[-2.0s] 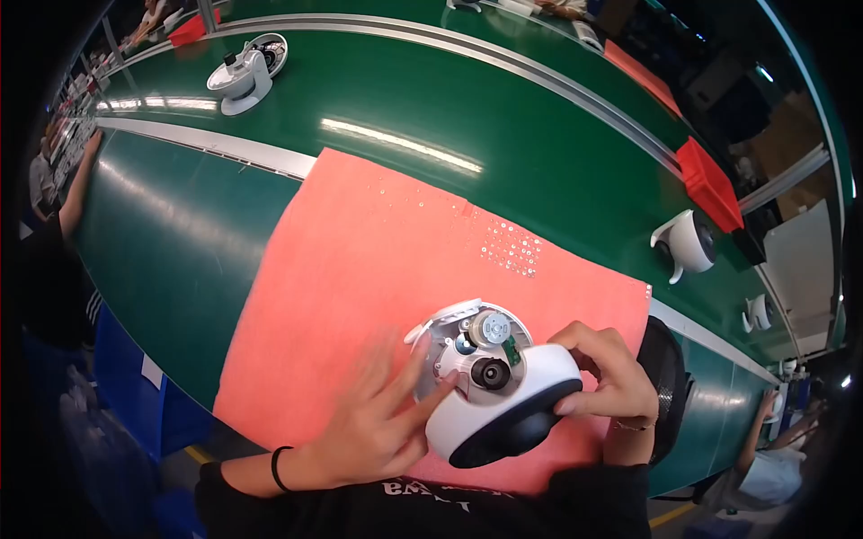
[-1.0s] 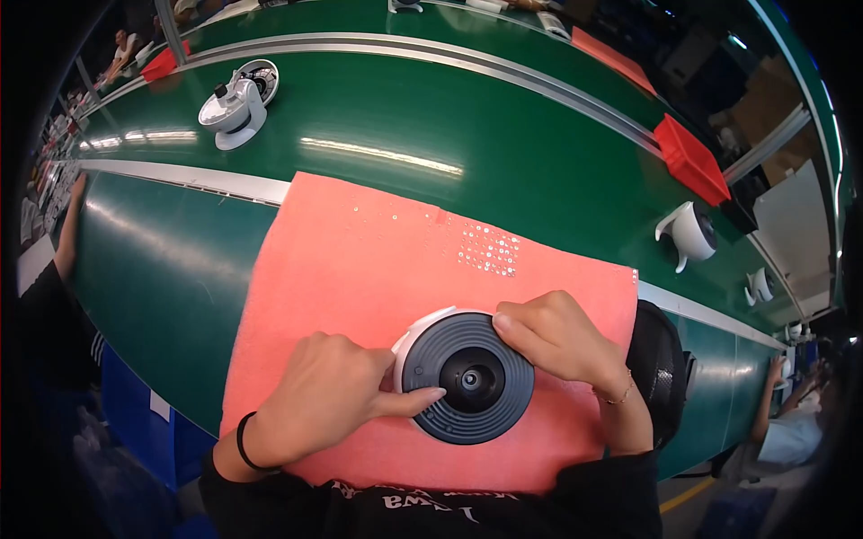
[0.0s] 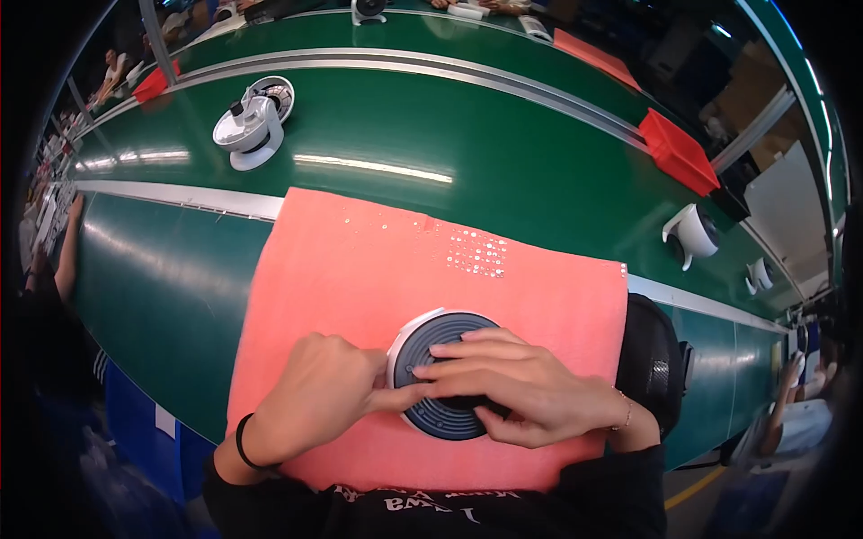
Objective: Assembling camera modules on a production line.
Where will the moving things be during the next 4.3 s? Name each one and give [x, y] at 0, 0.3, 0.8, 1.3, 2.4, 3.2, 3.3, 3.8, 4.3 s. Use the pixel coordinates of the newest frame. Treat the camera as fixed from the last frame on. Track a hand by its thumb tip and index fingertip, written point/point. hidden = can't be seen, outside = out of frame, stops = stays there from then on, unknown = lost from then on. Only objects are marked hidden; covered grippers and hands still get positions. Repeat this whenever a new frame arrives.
white dome camera with black face: [452, 373] [470, 377] [498, 388] [659, 209] [518, 188] [603, 214] stops
white dome camera with black face: [252, 123] [252, 123] [252, 123] [252, 123] [252, 123] [348, 149] [358, 148] [386, 151] [432, 153]
left hand: [413, 401]/[365, 388] [425, 398]/[373, 389] [421, 410]/[413, 338] [367, 208]/[381, 173] [418, 173]/[424, 182] [335, 166]/[304, 172] [343, 168]/[311, 174] [332, 150]/[335, 156] [322, 131]/[334, 142]
right hand: [478, 412]/[434, 381] [472, 415]/[446, 376] [470, 358]/[456, 323] [449, 205]/[494, 144] [487, 206]/[490, 196] [417, 269]/[419, 261] [420, 271]/[422, 264] [438, 254]/[436, 239] [493, 250]/[459, 216]

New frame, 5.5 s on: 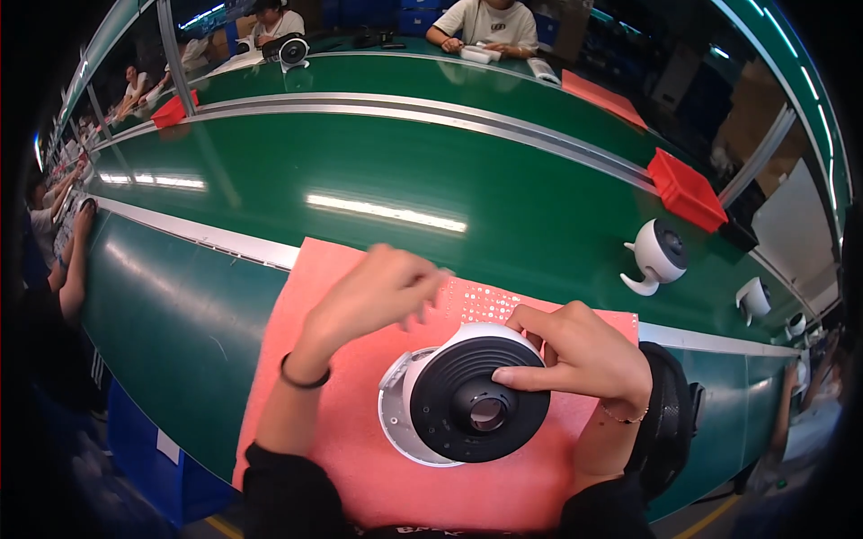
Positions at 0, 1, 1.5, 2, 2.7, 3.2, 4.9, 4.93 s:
white dome camera with black face: [468, 395] [460, 424] [462, 424] [434, 414] [437, 394] [441, 396] [432, 377] [435, 371]
left hand: [449, 284]/[430, 304] [404, 454]/[381, 435] [404, 452]/[367, 438] [398, 461]/[367, 436] [412, 432]/[375, 440] [408, 423]/[373, 443] [410, 434]/[384, 357] [408, 425]/[384, 348]
right hand: [500, 384]/[513, 343] [456, 408]/[483, 386] [471, 419]/[503, 395] [476, 405]/[506, 385] [436, 345]/[484, 348] [432, 347]/[463, 334] [410, 391]/[420, 324] [412, 384]/[422, 315]

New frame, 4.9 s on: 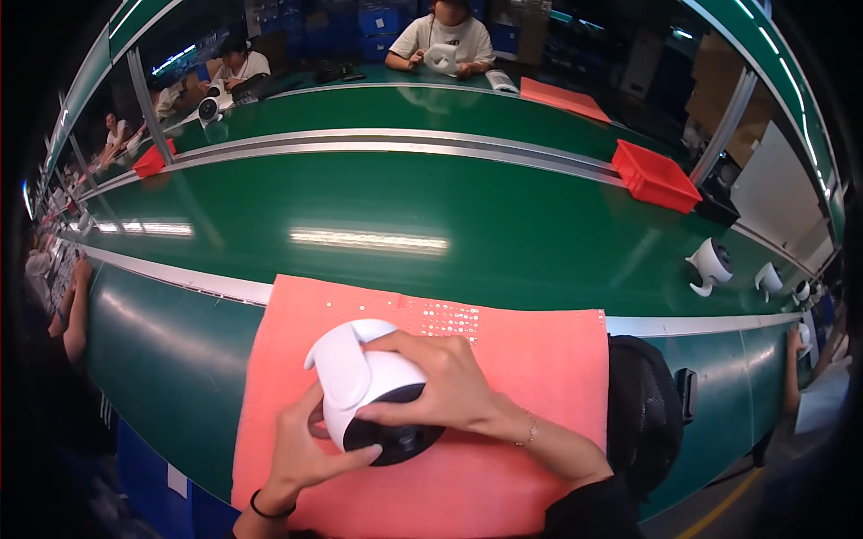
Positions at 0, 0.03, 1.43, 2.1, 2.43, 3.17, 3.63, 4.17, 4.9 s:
white dome camera with black face: [374, 391] [374, 385] [539, 233] [551, 233] [625, 249] stops
left hand: [375, 451]/[347, 380] [373, 443]/[346, 371] [323, 261]/[337, 241] [361, 268]/[360, 245] [382, 274]/[395, 267] [391, 283]/[400, 268] [405, 291]/[415, 281] [435, 337]/[446, 329] [433, 335]/[444, 330]
right hand: [367, 409]/[372, 345] [368, 402]/[372, 336] [547, 234]/[572, 254] [551, 244]/[554, 237] [489, 280]/[489, 279] [591, 273]/[626, 180] [525, 274]/[518, 239] [464, 323]/[456, 318] [463, 324]/[458, 320]

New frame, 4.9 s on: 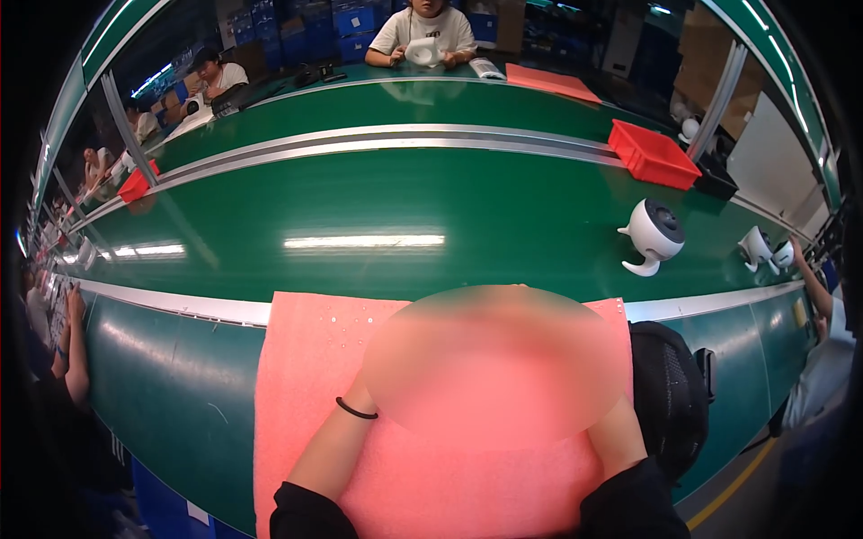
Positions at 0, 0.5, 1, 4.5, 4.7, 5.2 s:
right hand: [484, 324]/[477, 320] [481, 324]/[475, 317] [481, 322]/[477, 320] [789, 471]/[794, 453] [789, 438]/[792, 429] [790, 426]/[794, 420]

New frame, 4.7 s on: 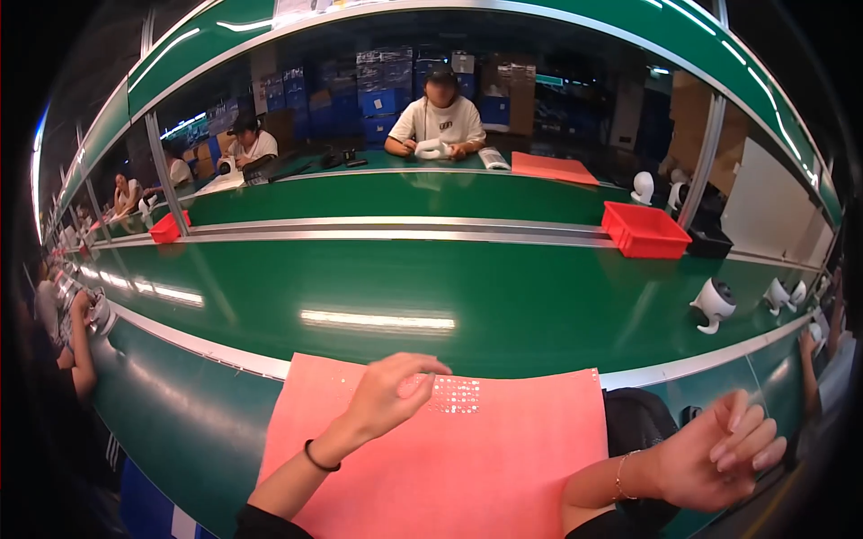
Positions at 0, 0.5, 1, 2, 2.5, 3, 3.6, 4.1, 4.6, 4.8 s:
left hand: [430, 382]/[436, 366] [442, 386]/[444, 380] stops
right hand: [741, 475]/[749, 466] [740, 464]/[747, 458] [727, 424]/[726, 420] [653, 441]/[659, 436] unknown

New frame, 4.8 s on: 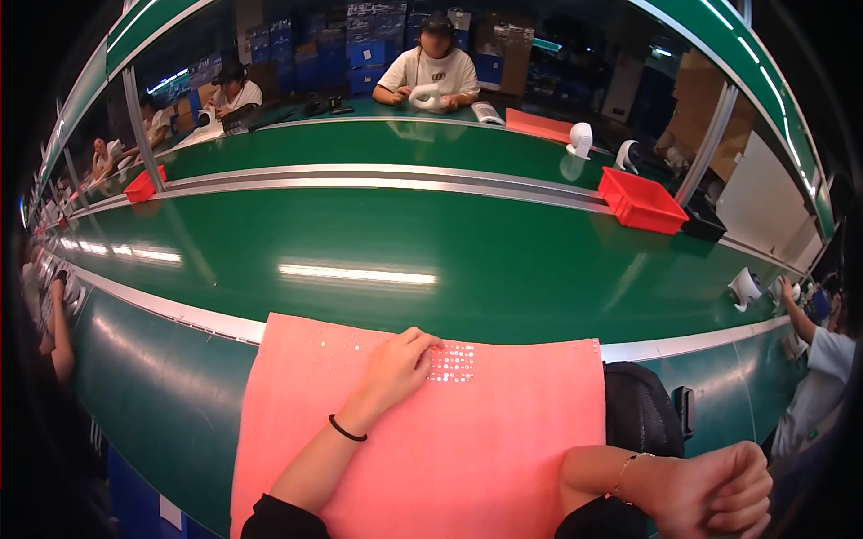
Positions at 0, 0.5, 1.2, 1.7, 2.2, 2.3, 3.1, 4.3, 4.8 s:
left hand: [429, 352]/[438, 347] [427, 358]/[436, 349] [431, 354]/[438, 347] [426, 361]/[439, 347] [429, 357]/[442, 342] [419, 351]/[427, 337] [391, 339]/[385, 334] [382, 332]/[385, 330] [384, 335]/[389, 334]

